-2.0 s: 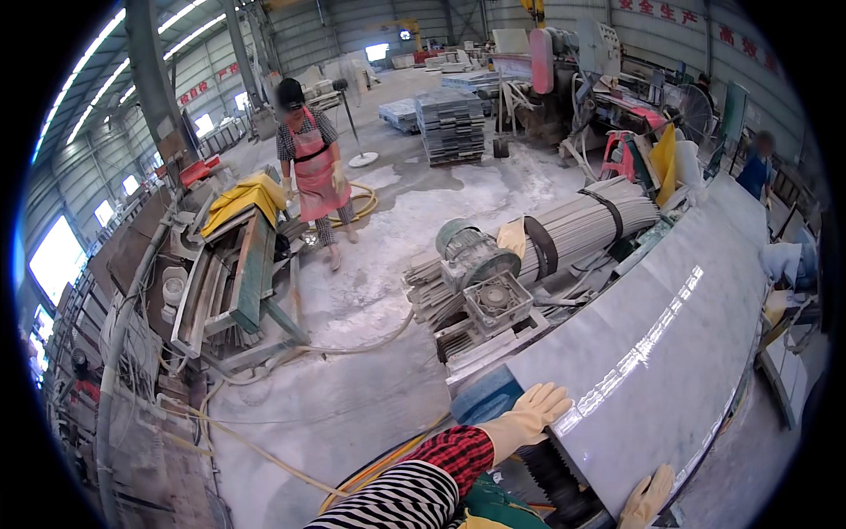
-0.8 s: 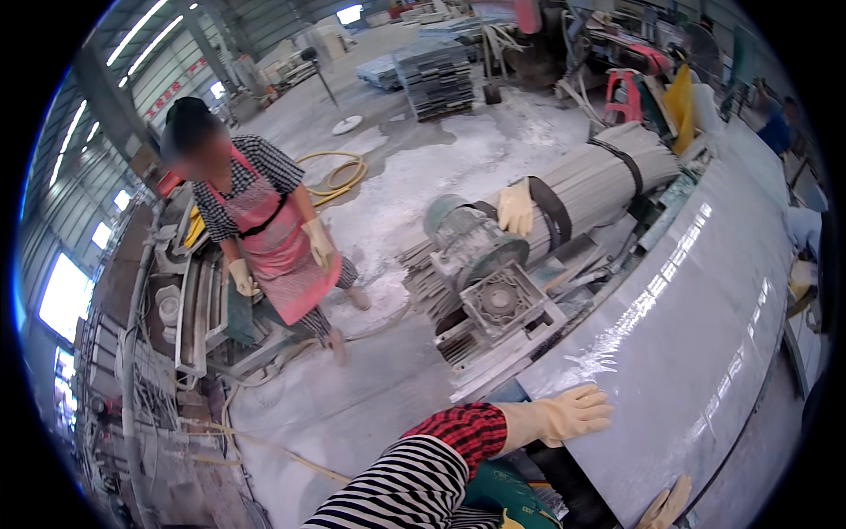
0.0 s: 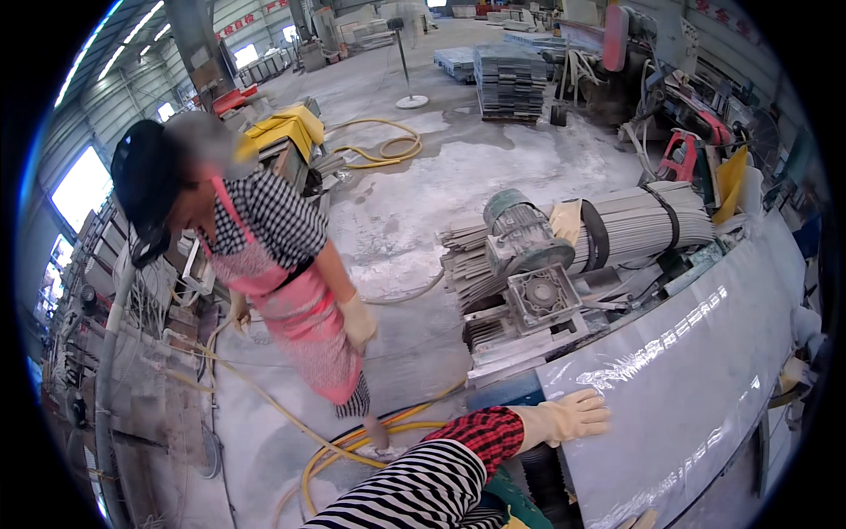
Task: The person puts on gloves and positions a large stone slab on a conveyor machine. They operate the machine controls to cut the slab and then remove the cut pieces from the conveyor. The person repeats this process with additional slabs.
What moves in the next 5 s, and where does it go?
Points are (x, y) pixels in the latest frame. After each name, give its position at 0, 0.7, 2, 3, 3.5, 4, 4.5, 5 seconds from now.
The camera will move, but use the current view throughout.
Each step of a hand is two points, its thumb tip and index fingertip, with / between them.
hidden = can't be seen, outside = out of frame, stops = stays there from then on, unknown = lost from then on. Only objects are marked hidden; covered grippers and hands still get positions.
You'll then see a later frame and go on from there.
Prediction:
polished grey-white marble slab: (634, 426) (630, 455) (663, 465) (630, 443) (639, 431) (634, 456) (655, 445) (647, 441)
left hand: (555, 441)/(605, 426) (568, 446)/(596, 445) (573, 431)/(610, 428) (548, 419)/(595, 415) (574, 432)/(610, 425) (559, 429)/(605, 421) (557, 423)/(597, 416) (547, 423)/(587, 416)
right hand: (636, 516)/(653, 507) outside (627, 504)/(645, 504) (631, 515)/(649, 508) (641, 523)/(659, 512) (636, 520)/(654, 511) (642, 518)/(657, 513) (634, 517)/(648, 513)

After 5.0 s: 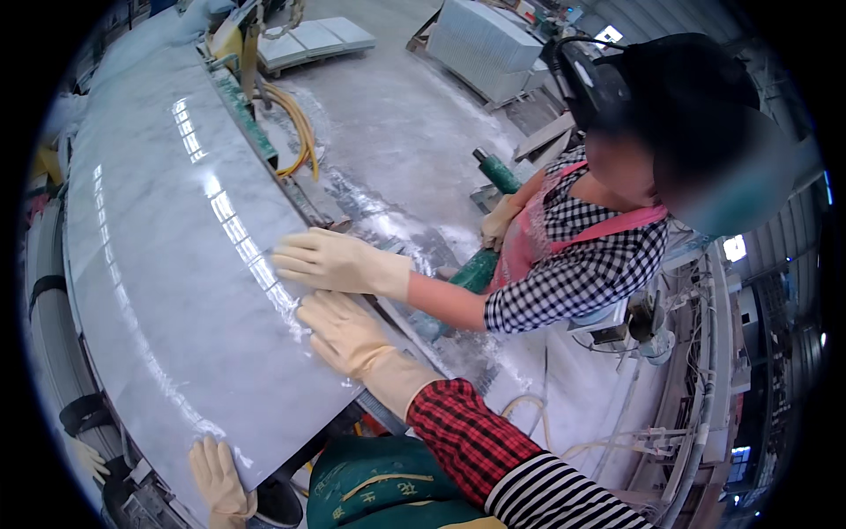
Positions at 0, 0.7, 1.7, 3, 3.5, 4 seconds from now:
polished grey-white marble slab: (218, 354) (217, 377) (237, 368) (232, 360) (232, 365) (221, 353)
left hand: (247, 476)/(219, 443) (251, 473)/(224, 445) (246, 466)/(218, 435) (256, 444)/(240, 408) (241, 462)/(227, 413) (234, 471)/(209, 412)
right hand: (319, 338)/(311, 317) (320, 335)/(301, 313) (318, 350)/(314, 333) (385, 412)/(379, 402) (393, 421)/(386, 412) (390, 426)/(373, 414)

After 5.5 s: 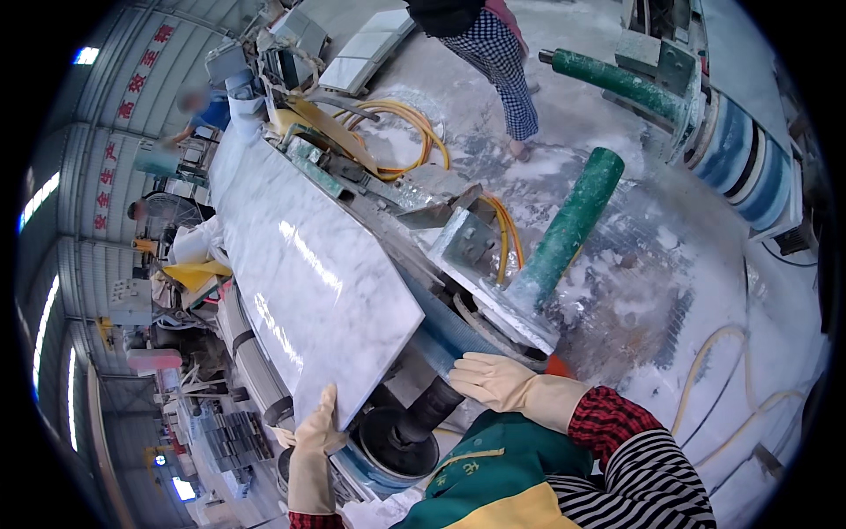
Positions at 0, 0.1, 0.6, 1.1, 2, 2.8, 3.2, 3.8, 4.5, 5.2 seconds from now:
polished grey-white marble slab: (341, 341) (353, 342) (364, 355) (378, 330) (370, 338) (363, 355) (362, 366) (359, 363) (376, 326) (380, 330)
left hand: (348, 435)/(329, 393) (361, 430)/(341, 391) (389, 409)/(375, 382) (405, 410)/(379, 388) (399, 424)/(372, 391) (412, 397)/(382, 372) (414, 397)/(384, 371) (414, 395)/(383, 370) (404, 395)/(379, 366) (407, 396)/(379, 366)
right hand: (478, 394)/(460, 382) (476, 395)/(460, 382) (472, 386)/(461, 382) (478, 406)/(466, 397) (490, 405)/(482, 410) (640, 307)/(639, 300) (652, 317)/(652, 315) (639, 313)/(646, 311) (636, 319)/(640, 322) (639, 329)/(641, 336)

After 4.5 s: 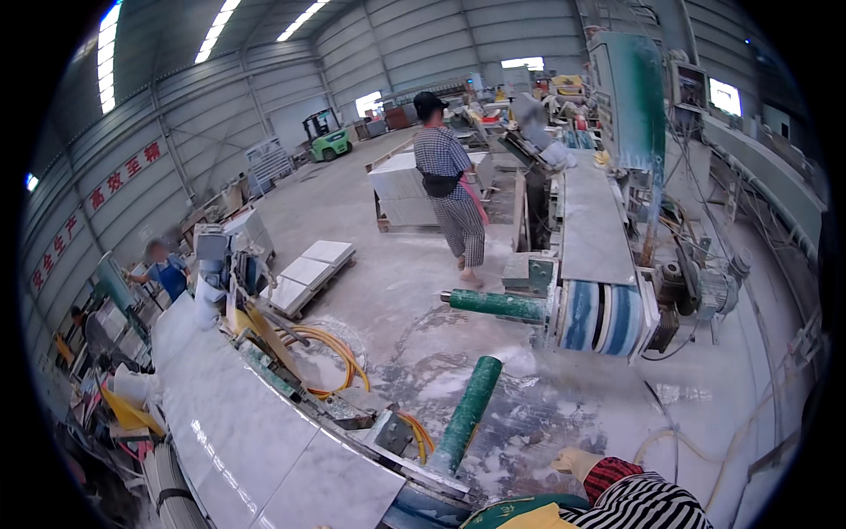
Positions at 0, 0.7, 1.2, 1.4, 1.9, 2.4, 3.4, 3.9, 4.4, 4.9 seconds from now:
polished grey-white marble slab: (324, 489) (327, 493) (327, 493) (329, 493) (336, 489) (308, 390) hidden hidden hidden hidden
left hand: outside/(323, 528) outside/(324, 528) outside/(323, 528) outside outside/(322, 528) (455, 407)/(432, 389) (592, 294)/(593, 280) (550, 173)/(558, 179) (546, 156)/(554, 162) (584, 307)/(587, 293)
right hand: (548, 468)/(554, 470) (552, 471)/(556, 476) (557, 472)/(561, 473) (560, 475)/(561, 473) (576, 469)/(581, 468) (594, 353)/(593, 352) (611, 280)/(611, 270) stops

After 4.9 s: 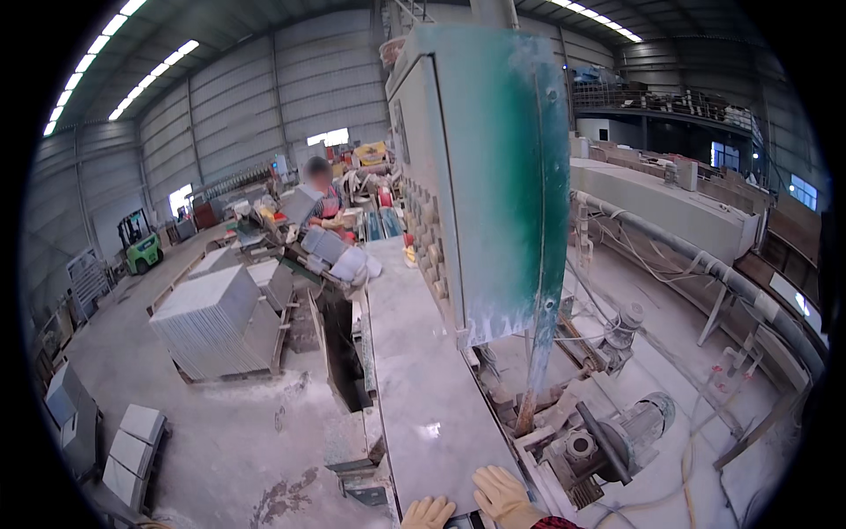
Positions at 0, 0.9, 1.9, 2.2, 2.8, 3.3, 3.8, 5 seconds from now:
left hand: outside/(449, 507) outside/(451, 504) (410, 425)/(408, 412) (393, 255)/(388, 258) (414, 232)/(408, 229) (417, 234)/(409, 210) (419, 233)/(414, 211) (440, 279)/(434, 240)
right hand: (479, 493)/(478, 478) (477, 490)/(477, 477) (475, 180)/(480, 142) (475, 179)/(482, 139) (479, 181)/(491, 136) (484, 178)/(495, 137) (486, 178)/(496, 137) (482, 181)/(490, 143)

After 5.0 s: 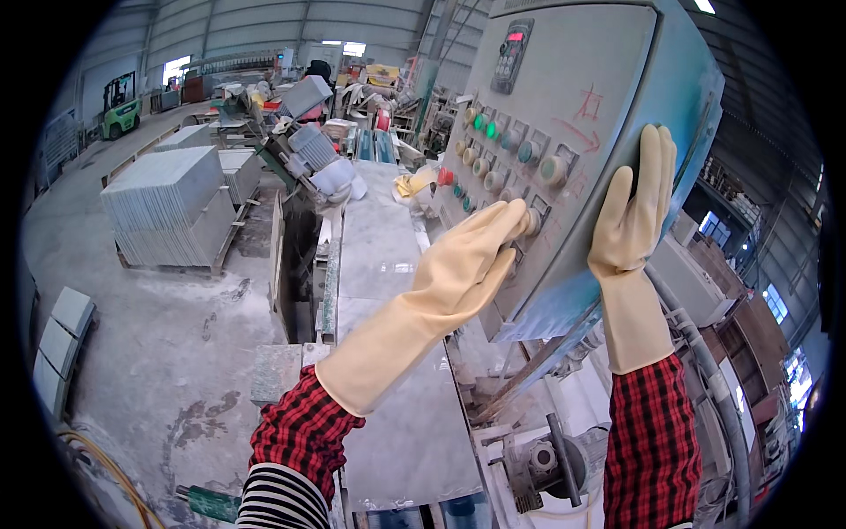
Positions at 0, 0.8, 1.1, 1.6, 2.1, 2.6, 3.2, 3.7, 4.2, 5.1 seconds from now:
left hand: (505, 249)/(523, 199) outside/(379, 522) outside unknown
right hand: (627, 167)/(650, 133) (600, 180)/(623, 148) (336, 466)/(329, 451) outside unknown

